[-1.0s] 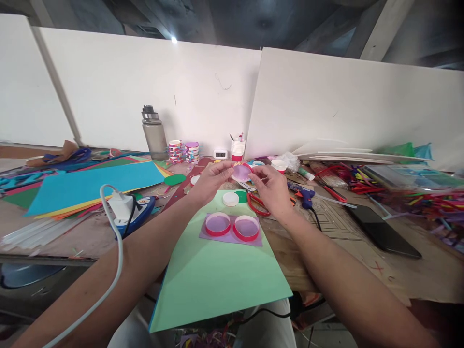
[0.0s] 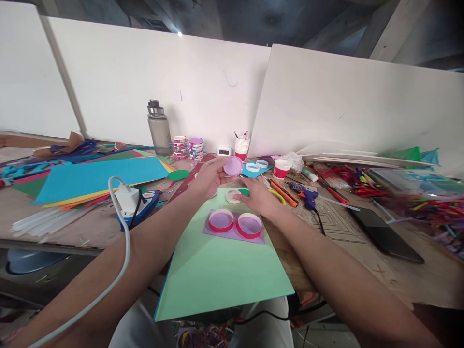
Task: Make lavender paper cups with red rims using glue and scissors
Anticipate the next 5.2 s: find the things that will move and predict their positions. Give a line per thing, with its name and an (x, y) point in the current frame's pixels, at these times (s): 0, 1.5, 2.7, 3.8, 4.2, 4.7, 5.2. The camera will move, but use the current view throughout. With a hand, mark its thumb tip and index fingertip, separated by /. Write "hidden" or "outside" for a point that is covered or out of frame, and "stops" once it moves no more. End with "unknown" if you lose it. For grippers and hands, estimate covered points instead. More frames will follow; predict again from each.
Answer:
round lavender cup with red rim: (233, 166) (227, 173) (227, 172) (232, 174) (237, 178) stops
white paper cup base: (233, 196) (241, 186) (248, 183) (240, 199) stops
left hand: (229, 158)/(231, 160) (240, 169)/(230, 166) (232, 162)/(232, 161) (240, 166)/(237, 165) (246, 172)/(242, 168) (248, 181)/(248, 173) (247, 191)/(249, 177)
right hand: (234, 195)/(236, 182) (239, 192)/(235, 168) (244, 189)/(244, 170) (237, 194)/(239, 190) (247, 177)/(242, 171) (245, 181)/(236, 173) (246, 186)/(241, 193)

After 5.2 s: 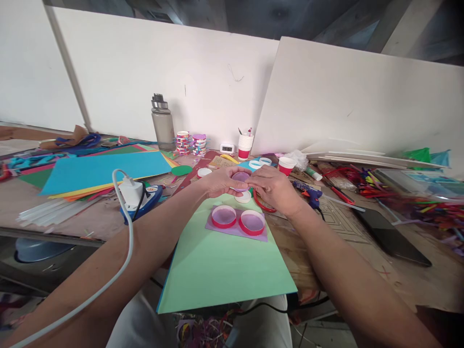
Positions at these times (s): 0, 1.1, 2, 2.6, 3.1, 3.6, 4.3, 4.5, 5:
round lavender cup with red rim: (241, 178) (223, 161) (211, 155) (218, 157) (224, 164) (224, 164) (215, 159) (215, 160) (221, 159)
left hand: (251, 187)/(253, 174) (220, 150)/(223, 150) (203, 147)/(214, 146) (209, 147)/(223, 147) (217, 154)/(227, 155) (218, 152)/(221, 151) (207, 149)/(220, 150) (203, 150)/(221, 151) (214, 151)/(223, 149)
right hand: (250, 182)/(244, 190) (256, 171)/(250, 175) (217, 279)/(214, 286) (230, 195)/(224, 191) (220, 199)/(213, 190) (195, 202)/(196, 208) (227, 186)/(224, 188) (239, 191)/(239, 189) (243, 199)/(237, 187)

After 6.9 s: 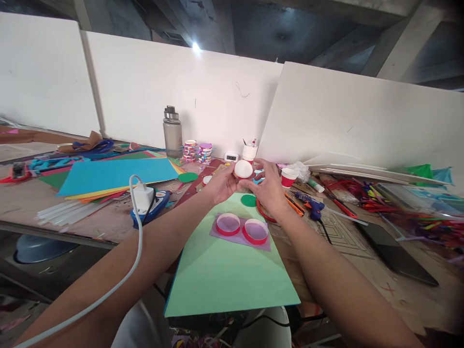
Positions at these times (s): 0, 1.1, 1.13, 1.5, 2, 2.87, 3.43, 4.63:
round lavender cup with red rim: (241, 174) (208, 169) (208, 168) (211, 172) (211, 180) hidden hidden hidden
white paper cup base: (244, 168) (209, 165) (209, 165) (212, 170) (212, 176) (208, 177) hidden hidden
lavender paper piece with red ring: (228, 225) (228, 225) (228, 225) (228, 225) (228, 225) (229, 226) (235, 190) (227, 175)
lavender paper piece with red ring: (255, 232) (255, 232) (255, 232) (255, 232) (255, 232) (256, 239) (255, 207) (225, 155)
left hand: (235, 160)/(245, 162) (217, 174)/(210, 161) (217, 174)/(210, 161) (220, 176)/(213, 168) (220, 181)/(212, 173) (236, 177)/(238, 180) unknown
right hand: (240, 177)/(252, 161) (236, 190)/(241, 177) (236, 191)/(240, 178) (236, 192)/(239, 181) (238, 189)/(242, 178) (248, 231)/(244, 225) (254, 200)/(256, 202) (264, 206)/(265, 203)

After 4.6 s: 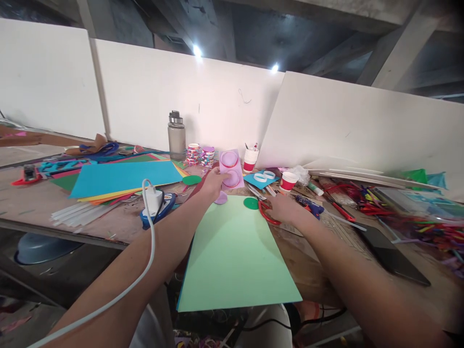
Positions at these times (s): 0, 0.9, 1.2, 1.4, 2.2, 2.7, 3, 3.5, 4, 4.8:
lavender paper piece with red ring: (231, 178) (224, 172) (222, 172) (223, 173) (225, 177) (225, 179) (228, 183) (230, 187) (230, 184) (240, 176)
lavender paper piece with red ring: (230, 159) (228, 151) (231, 154) (234, 156) (241, 162) (241, 163) (245, 168) (248, 171) (243, 195) (243, 195)
red and yellow handled scissors: (264, 206) (261, 177) (261, 193) (261, 196) (261, 197) (259, 198) (259, 199) (258, 200) (262, 199) hidden
left hand: (234, 176)/(228, 170) (229, 166)/(223, 163) (227, 166)/(223, 163) (227, 167)/(225, 164) (232, 171)/(230, 171) (234, 173)/(230, 173) (235, 177)/(234, 177) (238, 183)/(236, 182) (238, 179)/(234, 176) (244, 169)/(237, 166)
right hand: (267, 209)/(267, 205) (257, 185)/(255, 166) (251, 192)/(252, 192) (248, 196)/(251, 197) (248, 195)/(252, 199) (245, 197)/(251, 199) stops

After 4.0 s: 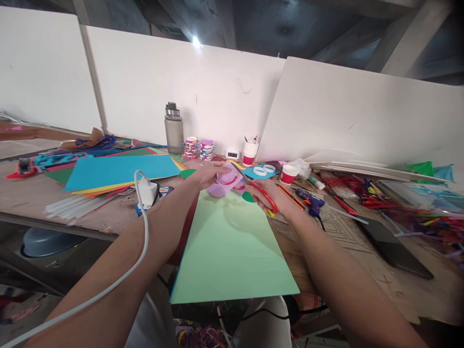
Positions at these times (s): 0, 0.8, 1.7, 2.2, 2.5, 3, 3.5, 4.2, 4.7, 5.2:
lavender paper piece with red ring: (228, 177) (237, 168) (252, 169) (255, 168) (259, 169) (273, 163) (256, 175) (255, 176) (272, 164) (256, 169)
lavender paper piece with red ring: (240, 185) (240, 185) (240, 185) (240, 185) (240, 190) (242, 158) (249, 156) (247, 157) (244, 168) (250, 196)
red and yellow handled scissors: (258, 190) hidden (272, 167) (274, 167) (276, 169) (289, 168) (270, 174) (269, 175) (289, 164) (275, 169)
left hand: (236, 171)/(232, 169) (241, 161)/(235, 158) (250, 168)/(248, 168) (242, 159)/(242, 169) (237, 191)/(237, 192) (235, 164)/(237, 167) (237, 164)/(240, 166) (239, 166)/(241, 167) (244, 174)/(238, 173) (252, 163)/(252, 171)

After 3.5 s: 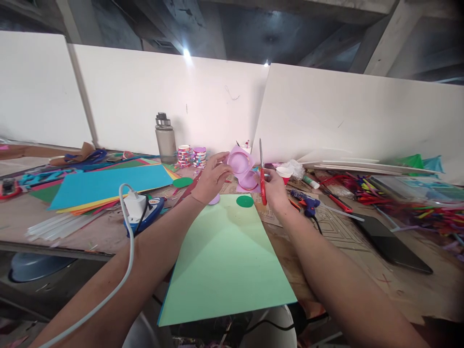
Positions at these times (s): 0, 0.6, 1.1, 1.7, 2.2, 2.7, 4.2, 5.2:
lavender paper piece with red ring: (249, 180) (249, 181) (265, 168) (248, 174) (242, 176) (221, 162) stops
lavender paper piece with red ring: (239, 161) (238, 162) (236, 174) (241, 202) stops
red and yellow handled scissors: (262, 178) (262, 178) (281, 166) (266, 173) (262, 174) (246, 182) hidden (244, 187)
left hand: (229, 171)/(232, 172) (231, 172)/(233, 173) (237, 180)/(231, 179) (242, 169)/(244, 177) (243, 172)/(243, 173) (223, 164)/(216, 164) (221, 159)/(215, 157) (225, 159)/(219, 157)
right hand: (253, 173)/(258, 172) (252, 174)/(256, 172) (271, 163)/(276, 160) (254, 168)/(261, 168) (250, 170)/(257, 168) (236, 181)/(241, 178) unknown

